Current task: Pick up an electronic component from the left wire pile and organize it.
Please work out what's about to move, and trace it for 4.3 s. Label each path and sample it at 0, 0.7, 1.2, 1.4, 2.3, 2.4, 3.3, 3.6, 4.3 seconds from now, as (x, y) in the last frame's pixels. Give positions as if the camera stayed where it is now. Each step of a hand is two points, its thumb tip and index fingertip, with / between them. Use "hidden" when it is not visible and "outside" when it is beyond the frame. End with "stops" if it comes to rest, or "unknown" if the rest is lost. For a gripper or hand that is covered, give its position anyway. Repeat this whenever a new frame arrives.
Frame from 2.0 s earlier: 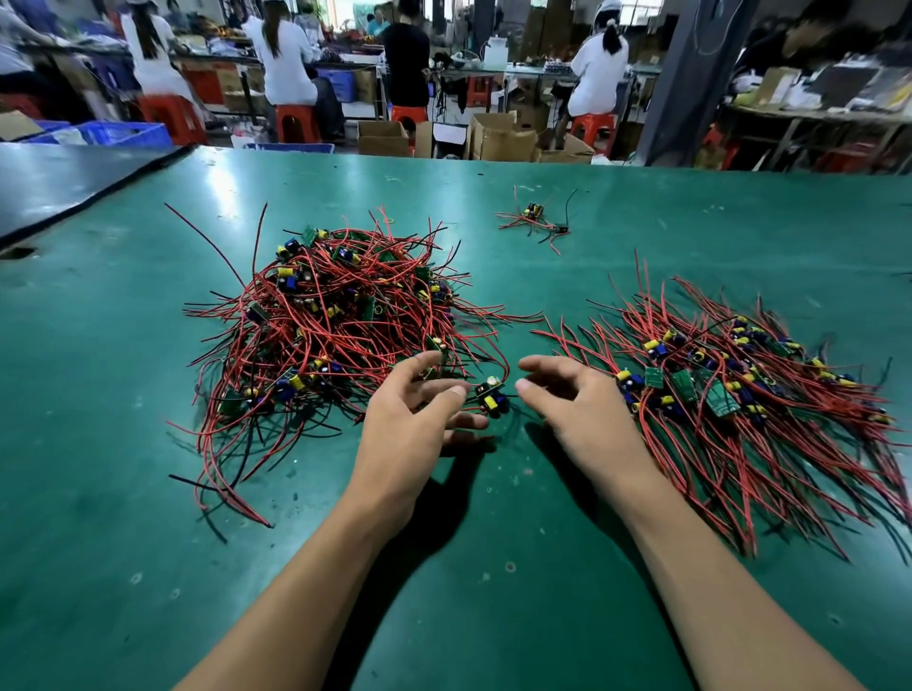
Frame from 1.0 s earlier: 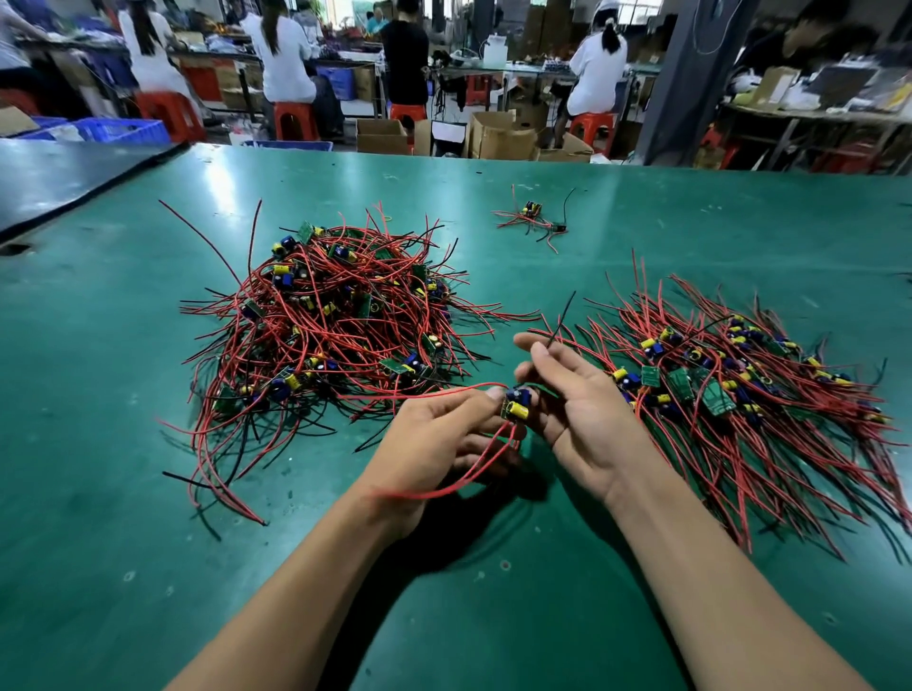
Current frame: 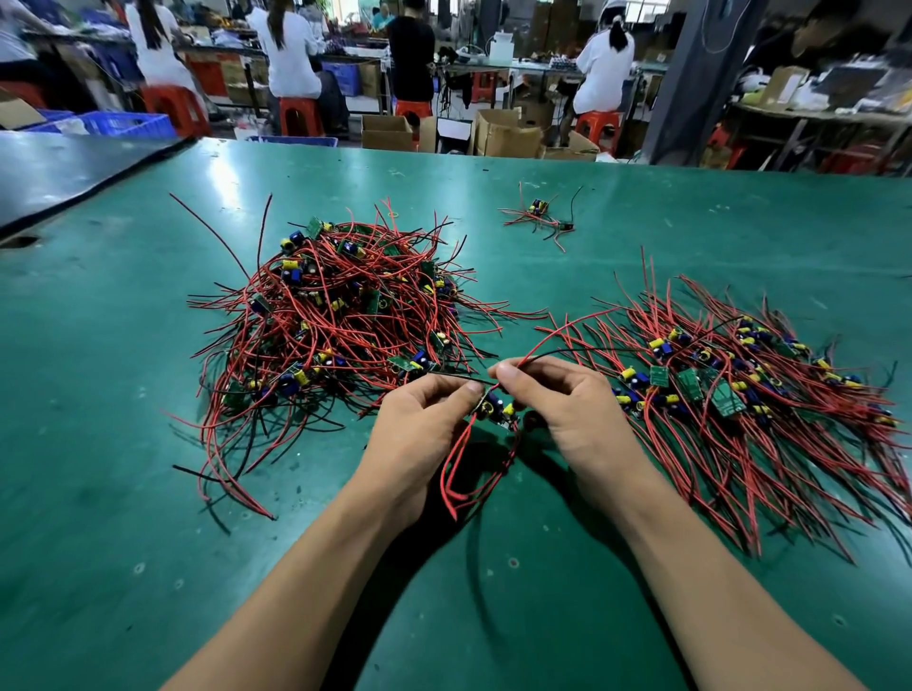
small circuit board with red and black wires: (497, 409) (535, 405) (540, 421) (521, 441) (492, 447) (493, 439) (485, 453) (482, 449) (473, 447)
left hand: (480, 382)/(485, 396) (534, 415)/(541, 449) (473, 352)/(510, 383) (526, 415)/(525, 407) (504, 414)/(521, 426) (504, 414)/(520, 424) (510, 406)/(527, 418) (511, 413)/(521, 428) (504, 408)/(512, 423)
right hand: (495, 369)/(491, 371) (548, 333)/(540, 364) (536, 340)/(534, 377) (504, 365)/(502, 392) (486, 375)/(468, 409) (495, 364)/(471, 395) (483, 375)/(470, 410) (511, 350)/(485, 377) (527, 341)/(509, 377)

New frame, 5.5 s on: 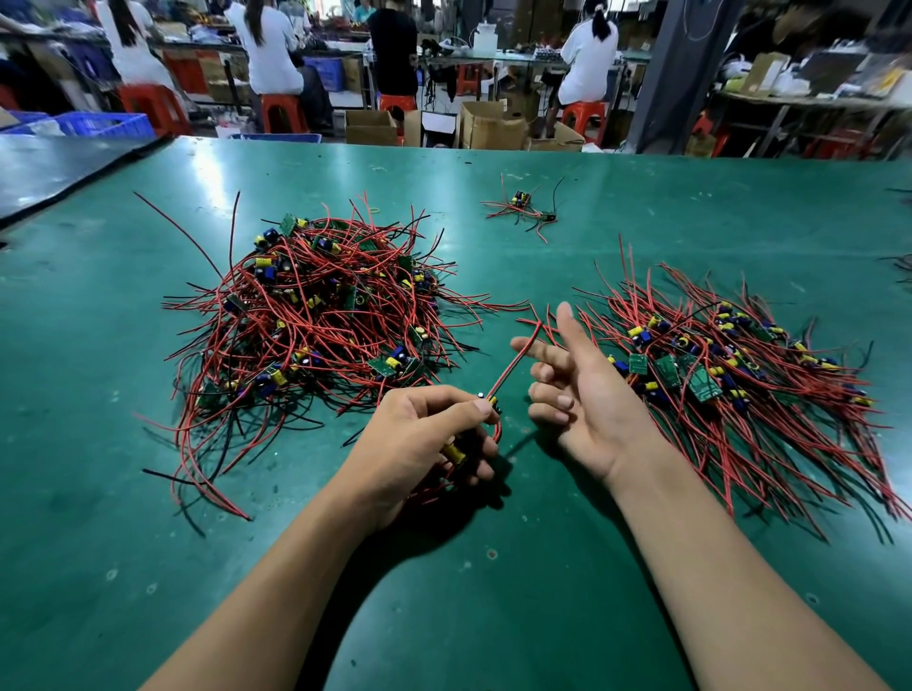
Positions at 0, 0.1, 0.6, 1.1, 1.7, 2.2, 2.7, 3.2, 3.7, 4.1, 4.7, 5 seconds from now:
small circuit board with red and black wires: (455, 450) (459, 450) (433, 382) (441, 356) (479, 405) (473, 419) (475, 433) (474, 443) (468, 445) (472, 454) (465, 442) (472, 454)
left hand: (489, 406)/(495, 424) (487, 401)/(495, 421) (430, 348)/(433, 342) (425, 341)/(421, 331) (463, 360)/(484, 410) (478, 402)/(488, 405) (481, 412)/(495, 426) (485, 417)/(495, 422) (490, 423)/(502, 443) (490, 422)/(499, 442) (480, 403)/(491, 420) (493, 418)/(498, 436)
right hand: (560, 306)/(515, 346) (563, 306)/(510, 348) (442, 420)/(455, 415) (467, 351)/(467, 378) (495, 395)/(509, 397) (470, 377)/(483, 384) (456, 381)/(455, 394) (483, 348)/(499, 380) (464, 359)/(441, 404) (528, 326)/(508, 378) (474, 357)/(455, 394) (535, 328)/(503, 355)

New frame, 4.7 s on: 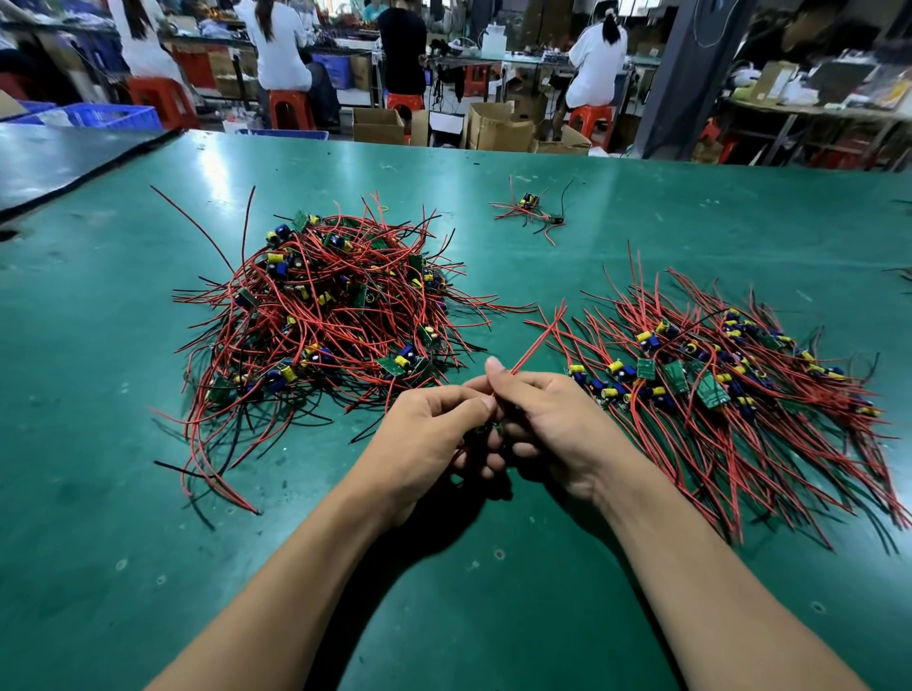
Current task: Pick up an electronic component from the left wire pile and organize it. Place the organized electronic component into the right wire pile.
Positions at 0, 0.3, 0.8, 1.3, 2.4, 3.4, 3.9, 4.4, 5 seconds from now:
small circuit board with red and black wires: (477, 442) (483, 454) (481, 443) (482, 458) (495, 406) (613, 366) stops
small circuit board with red and black wires: (492, 401) (492, 401) (492, 401) (492, 401) (492, 401) (492, 401) (493, 405) (504, 388) (530, 331)
left hand: (490, 404)/(501, 420) (503, 419)/(508, 437) (496, 409)/(505, 428) (507, 427)/(508, 450) (423, 332)/(491, 367) (487, 415)/(478, 390) (514, 437)/(502, 378) (481, 411)/(490, 389) (494, 382)/(500, 372)
right hand: (485, 358)/(466, 394) (546, 330)/(514, 356) (523, 332)/(490, 360) (554, 327)/(529, 358) (497, 347)/(507, 355) (588, 345)/(601, 332) (500, 382)/(490, 368) (504, 396)/(506, 379) (545, 337)/(531, 334)

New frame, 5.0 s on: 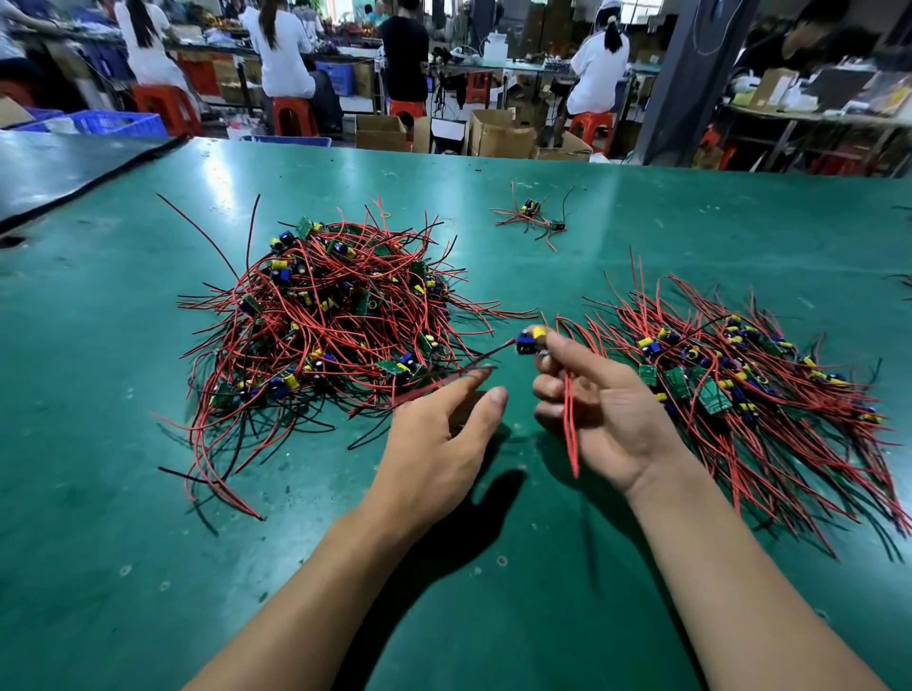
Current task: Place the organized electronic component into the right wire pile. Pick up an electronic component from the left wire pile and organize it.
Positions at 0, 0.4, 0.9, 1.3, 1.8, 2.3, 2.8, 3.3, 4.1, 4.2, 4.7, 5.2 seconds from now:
small circuit board with red and black wires: (532, 339) (505, 375) (490, 360) (515, 389) (505, 437) (488, 418) (482, 435) (492, 463) (481, 446) (486, 450) (485, 456) (480, 448)
left hand: (495, 388)/(502, 378) (484, 371)/(504, 380) (488, 378)/(485, 365) (503, 391)/(512, 394) (512, 425)/(527, 423) (494, 411)/(503, 398) (492, 405)/(507, 411) (515, 438)/(527, 458) (495, 413)/(505, 431) (503, 417)/(512, 438) (508, 433)/(517, 441) (494, 413)/(501, 432)
right hand: (547, 344)/(532, 341) (510, 389)/(498, 369) (507, 357)/(480, 344) (509, 349)/(485, 367) (497, 363)/(466, 392) (499, 375)/(487, 380) (478, 374)/(451, 389) (503, 364)/(482, 407) (479, 368)/(453, 405) (485, 364)/(455, 409) (546, 339)/(519, 384) (480, 373)/(460, 406)

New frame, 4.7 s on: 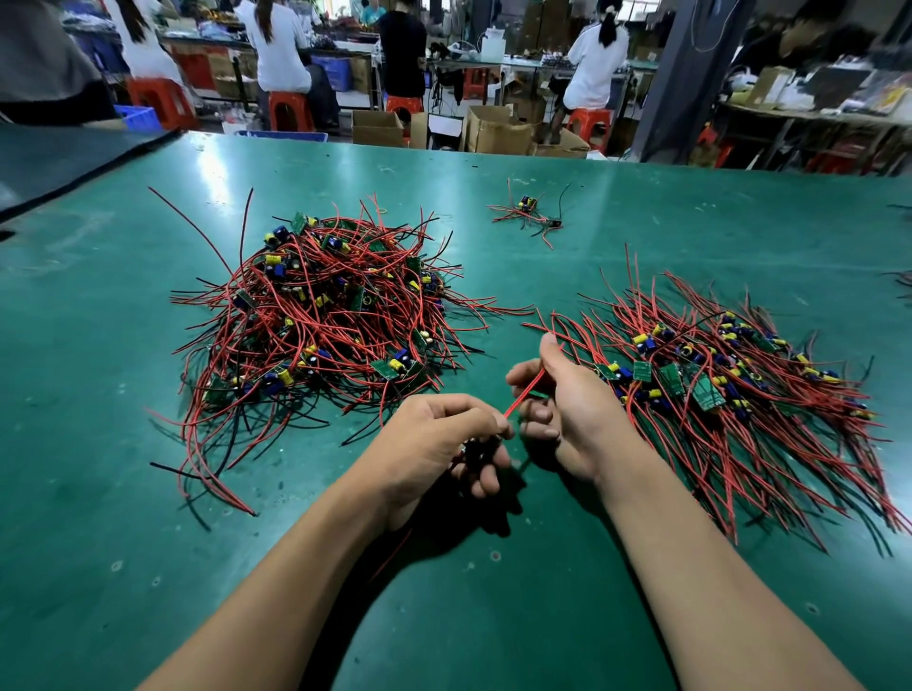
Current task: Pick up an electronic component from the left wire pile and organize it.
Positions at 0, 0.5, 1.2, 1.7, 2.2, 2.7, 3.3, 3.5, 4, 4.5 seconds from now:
small circuit board with red and black wires: (477, 452) (471, 443) (475, 462) (474, 444) (477, 380) (465, 347) (485, 400) (492, 413) (480, 434) (469, 440)
left hand: (501, 429)/(510, 437) (488, 409)/(495, 428) (506, 438)/(511, 455) (496, 403)/(503, 426) (469, 375)/(481, 354) (460, 354)/(456, 331) (484, 371)/(507, 399) (491, 400)/(479, 393) (494, 413)/(506, 416) (484, 406)/(496, 418)
right hand: (541, 335)/(513, 380) (474, 369)/(454, 402) (542, 338)/(544, 368) (563, 311)/(503, 351) (475, 394)/(470, 397) (475, 360)/(478, 395) (492, 366)/(509, 408) (485, 360)/(483, 382) (494, 358)/(480, 373) (466, 377)/(447, 401)

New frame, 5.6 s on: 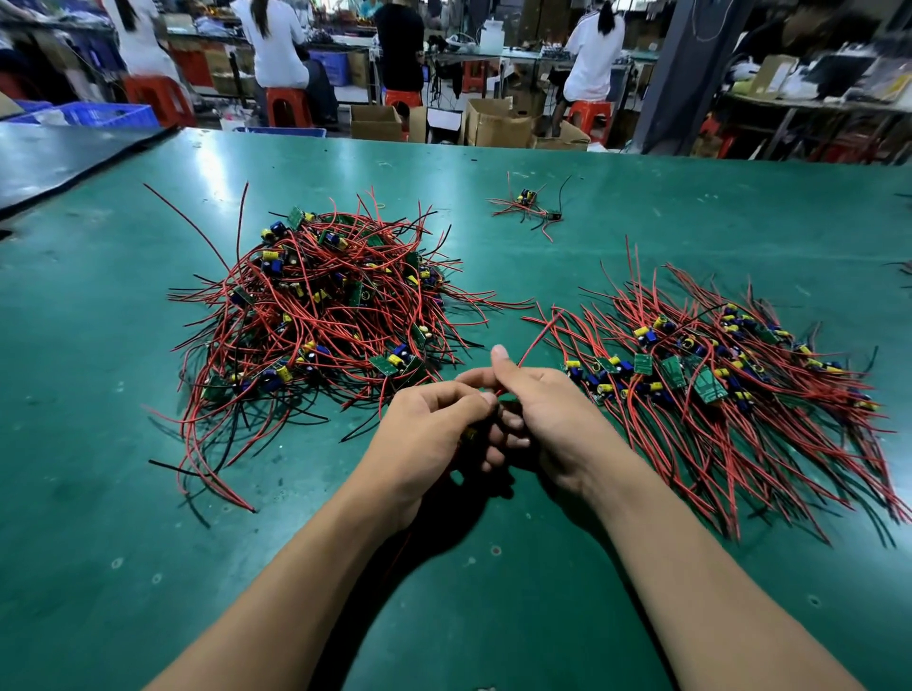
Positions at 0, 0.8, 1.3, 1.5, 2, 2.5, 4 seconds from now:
small circuit board with red and black wires: (472, 436) (466, 433) (463, 441) (466, 443) (471, 397) (471, 393) hidden
left hand: (493, 400)/(499, 419) (492, 402)/(495, 419) (497, 412)/(497, 433) (497, 409)/(499, 429) (410, 327)/(469, 353) (397, 324)/(464, 329) (428, 381)/(444, 352)
right hand: (492, 344)/(458, 385) (487, 350)/(467, 368) (559, 326)/(543, 358) (557, 329)/(544, 355) (547, 307)/(505, 343) (465, 366)/(480, 351) (475, 401)/(479, 357)

